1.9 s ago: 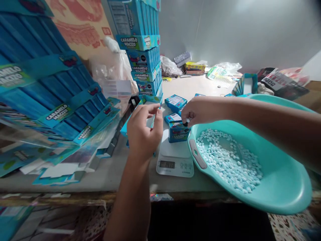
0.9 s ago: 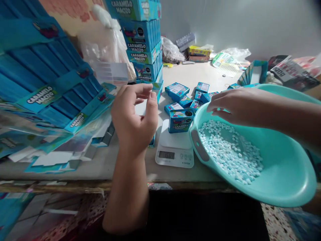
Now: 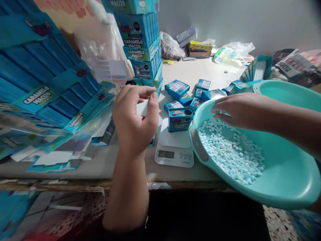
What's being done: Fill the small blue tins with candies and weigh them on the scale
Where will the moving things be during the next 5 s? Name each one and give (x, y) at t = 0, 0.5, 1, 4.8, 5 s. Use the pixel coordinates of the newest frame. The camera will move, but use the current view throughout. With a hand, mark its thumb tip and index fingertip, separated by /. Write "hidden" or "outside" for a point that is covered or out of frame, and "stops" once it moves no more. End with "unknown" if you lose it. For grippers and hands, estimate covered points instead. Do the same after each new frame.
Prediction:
small blue candy box: (180, 120) (184, 104) (180, 82) (141, 77) (141, 77)
small blue candy box: hidden hidden hidden (179, 94) (238, 79)
left hand: (155, 96)/(157, 92) (199, 120)/(202, 101) (191, 91)/(184, 79) (190, 97)/(174, 90) (249, 88)/(229, 61)
right hand: (217, 114)/(216, 117) (273, 148)/(257, 145) outside unknown

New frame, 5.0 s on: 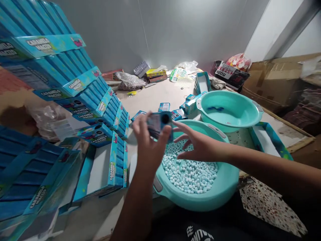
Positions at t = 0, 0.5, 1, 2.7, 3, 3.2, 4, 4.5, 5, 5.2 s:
small blue candy box: (160, 126) (162, 135) (168, 136) (176, 145) (181, 150) (182, 149) (179, 146) (164, 136) stops
handful of pale blue candies: hidden hidden hidden (195, 130) (193, 131) (194, 131) (184, 143) hidden hidden hidden
left hand: (167, 131)/(150, 115) (173, 141)/(169, 138) (170, 142)/(168, 131) (174, 151)/(173, 142) (180, 158)/(179, 146) (179, 157)/(179, 146) (178, 154)/(178, 144) (169, 141)/(162, 134) (168, 144)/(162, 136) (169, 144)/(164, 136)
right hand: (178, 155)/(172, 124) (184, 143)/(182, 144) (174, 157)/(169, 157) (198, 119)/(196, 122) (195, 116)/(196, 123) (196, 116)/(196, 124) (188, 120)/(180, 129) (168, 155)/(166, 153) (165, 164)/(160, 169) (170, 159)/(163, 167)

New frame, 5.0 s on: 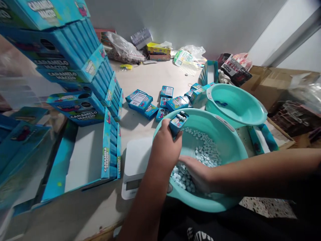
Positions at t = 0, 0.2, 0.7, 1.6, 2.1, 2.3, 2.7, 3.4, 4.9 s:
small blue candy box: (178, 123) (178, 124) (181, 127) (195, 139) (193, 138) (191, 134) (187, 133) (187, 130) (139, 141)
handful of pale blue candies: hidden (182, 170) (212, 123) (216, 121) (210, 124) (201, 131) hidden hidden hidden
left hand: (179, 132)/(173, 122) (181, 132)/(175, 122) (183, 135)/(177, 123) (193, 148)/(192, 137) (194, 147)/(193, 135) (191, 142)/(190, 132) (187, 140)/(185, 130) (190, 139)/(186, 128) unknown
right hand: (173, 154)/(166, 159) (175, 149)/(168, 157) (216, 111)/(216, 114) (223, 105)/(219, 116) (220, 105)/(214, 121) (210, 112)/(203, 115) (196, 123)/(191, 125) (199, 122)/(200, 112) (198, 186)/(179, 174)

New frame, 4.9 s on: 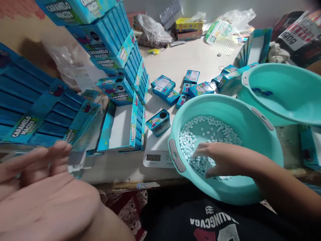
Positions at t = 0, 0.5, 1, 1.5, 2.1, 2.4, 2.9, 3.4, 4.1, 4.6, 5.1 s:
right hand: (209, 174)/(192, 159) (211, 172)/(204, 168) (202, 148)/(200, 151) (164, 114)/(160, 115) (192, 155)/(180, 138) (195, 157)/(190, 160) (167, 115)/(163, 118) (164, 114)/(159, 116) (161, 114)/(158, 112) (161, 117)/(165, 120) unknown

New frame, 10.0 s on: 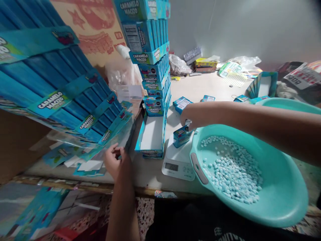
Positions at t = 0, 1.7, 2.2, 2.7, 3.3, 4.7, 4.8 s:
small blue candy box: (182, 137) (182, 137) (182, 137) (182, 137) (193, 132) (189, 139) (189, 139)
right hand: (190, 128)/(184, 127) (187, 123)/(190, 118) unknown

